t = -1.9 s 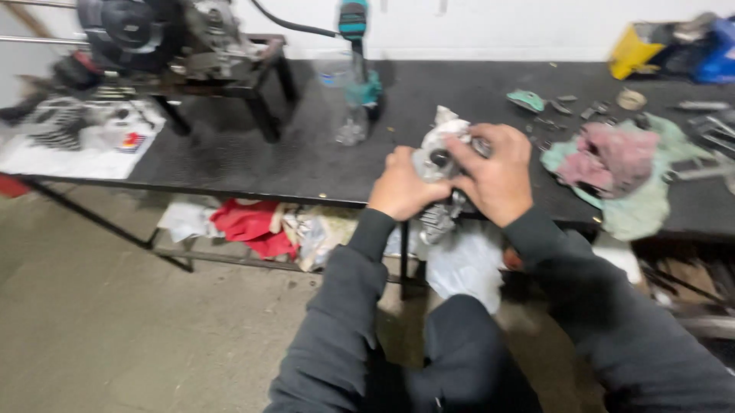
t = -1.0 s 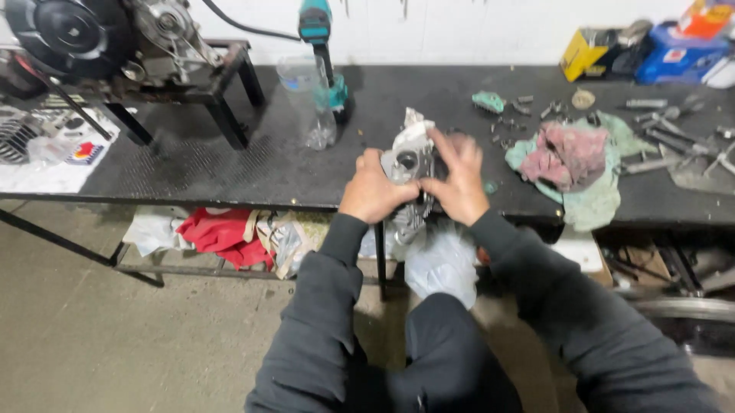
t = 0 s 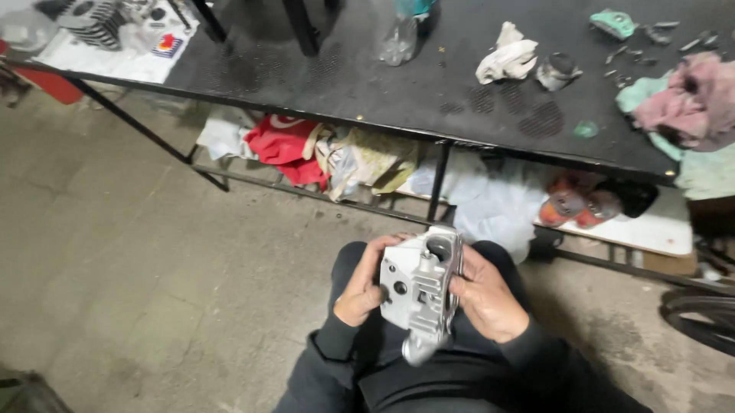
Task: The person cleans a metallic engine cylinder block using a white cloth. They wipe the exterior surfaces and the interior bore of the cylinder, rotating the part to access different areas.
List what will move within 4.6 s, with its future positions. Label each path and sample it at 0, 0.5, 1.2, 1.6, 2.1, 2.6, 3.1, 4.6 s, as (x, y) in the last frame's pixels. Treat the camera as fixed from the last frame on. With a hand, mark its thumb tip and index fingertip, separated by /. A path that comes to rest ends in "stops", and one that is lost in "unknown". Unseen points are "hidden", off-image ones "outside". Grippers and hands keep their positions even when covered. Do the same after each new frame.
silver finned engine cylinder head: (420, 291) (402, 309) (402, 335) (410, 324) (412, 318) (411, 324) (409, 316) (395, 359)
left hand: (380, 289)/(400, 238) (364, 283)/(386, 269) (374, 321)/(382, 291) (386, 317)/(385, 284) (387, 315)/(386, 281) (387, 326)/(385, 289) (388, 323)/(375, 276) (363, 388)/(350, 341)
right hand: (445, 280)/(435, 242) (418, 292)/(429, 232) (440, 322)/(447, 279) (444, 302)/(459, 257) (447, 299)/(453, 254) (442, 305)/(453, 245) (424, 303)/(428, 239) (437, 343)/(465, 293)

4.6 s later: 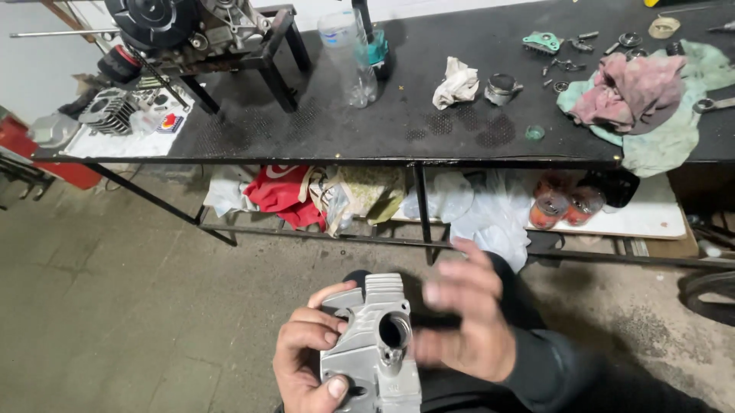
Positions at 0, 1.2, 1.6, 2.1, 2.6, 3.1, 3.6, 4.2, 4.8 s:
silver finned engine cylinder head: (372, 350) (366, 344) (368, 343) (363, 345) (369, 341) (367, 341) (355, 345) (361, 337) (363, 333)
left hand: (343, 377)/(331, 339) (337, 373)/(325, 335) (341, 366)/(328, 330) (335, 367)/(324, 330) (338, 360)/(327, 327) (337, 357)/(313, 314) (330, 363)/(304, 323) (334, 352)/(310, 319) (334, 348)/(313, 316)
right hand: (405, 330)/(405, 272) (398, 341)/(387, 263) (403, 325)/(403, 253) (399, 323)/(403, 255) (397, 342)/(381, 263) (413, 326)/(390, 270) (410, 332)/(382, 278) (400, 313)/(377, 300) (383, 328)/(378, 252)

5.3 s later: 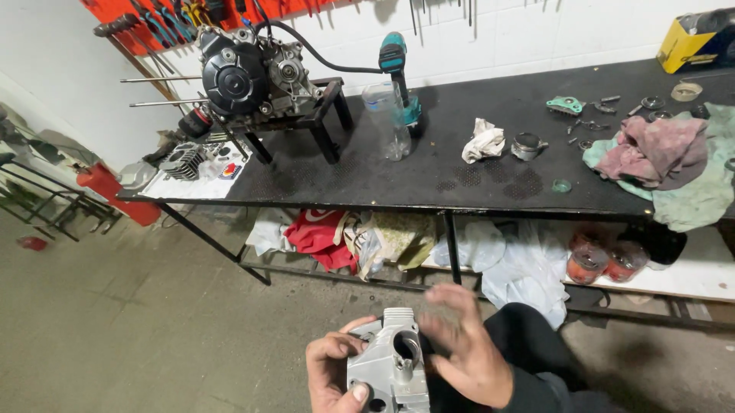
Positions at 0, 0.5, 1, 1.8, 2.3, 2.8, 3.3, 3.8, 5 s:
left hand: (363, 382)/(342, 351) (361, 386)/(350, 362) (361, 387)/(347, 364) (358, 381)/(345, 354) (356, 358)/(364, 332) (360, 365)/(365, 340) (367, 374)/(367, 345) (363, 376)/(365, 347) (359, 384)/(364, 351)
right hand: (430, 362)/(417, 313) (416, 376)/(408, 298) (415, 354)/(420, 303) (427, 346)/(405, 300) (418, 350)/(397, 300) (424, 351)/(400, 305) (422, 357)/(405, 290) (424, 353)/(411, 297) (431, 366)/(408, 304)

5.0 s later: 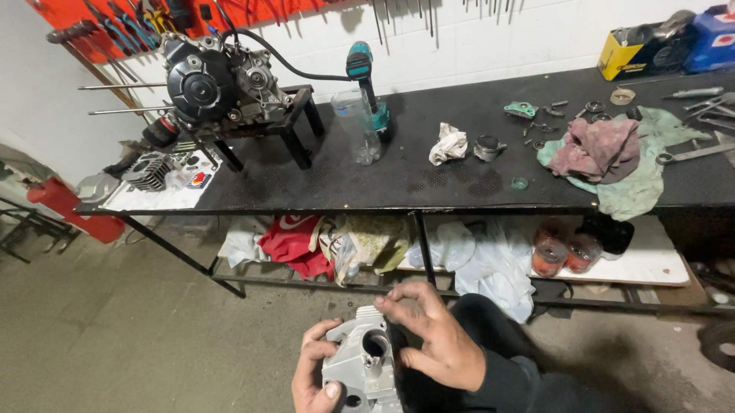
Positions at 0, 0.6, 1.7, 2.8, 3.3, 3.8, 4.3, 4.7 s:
silver finned engine cylinder head: (361, 366) (367, 369) (361, 373) outside (367, 411) (369, 395) (364, 397) (363, 400)
left hand: (337, 388)/(341, 354) (342, 390)/(344, 359) (337, 400)/(339, 366) outside/(332, 412) outside/(338, 399) outside/(341, 383) stops
right hand: (406, 362)/(381, 304) (390, 370)/(374, 299) (388, 372)/(381, 302) (420, 405)/(395, 363) outside/(374, 309) (390, 402)/(372, 321) (407, 391)/(389, 325) (396, 380)/(386, 329)

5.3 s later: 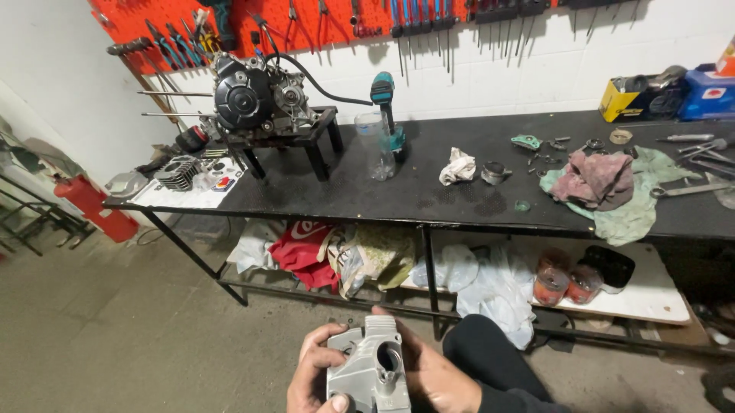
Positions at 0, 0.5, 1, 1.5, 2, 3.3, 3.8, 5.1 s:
right hand: (392, 377)/(385, 304) (401, 360)/(398, 302) (389, 366)/(393, 301) (385, 365)/(380, 299) (393, 361)/(396, 304) (411, 380)/(382, 313) (389, 377)/(378, 299) (401, 361)/(391, 304)

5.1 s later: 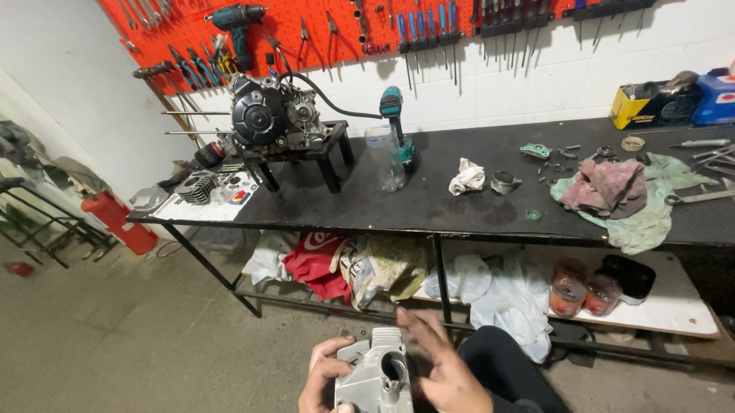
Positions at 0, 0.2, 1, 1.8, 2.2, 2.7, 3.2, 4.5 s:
right hand: (411, 375)/(401, 316) (414, 381)/(399, 319) (412, 380)/(402, 318) (414, 372)/(404, 322) (415, 374)/(399, 328) (402, 389)/(390, 321) (407, 400)/(395, 323) (424, 392)/(400, 331)

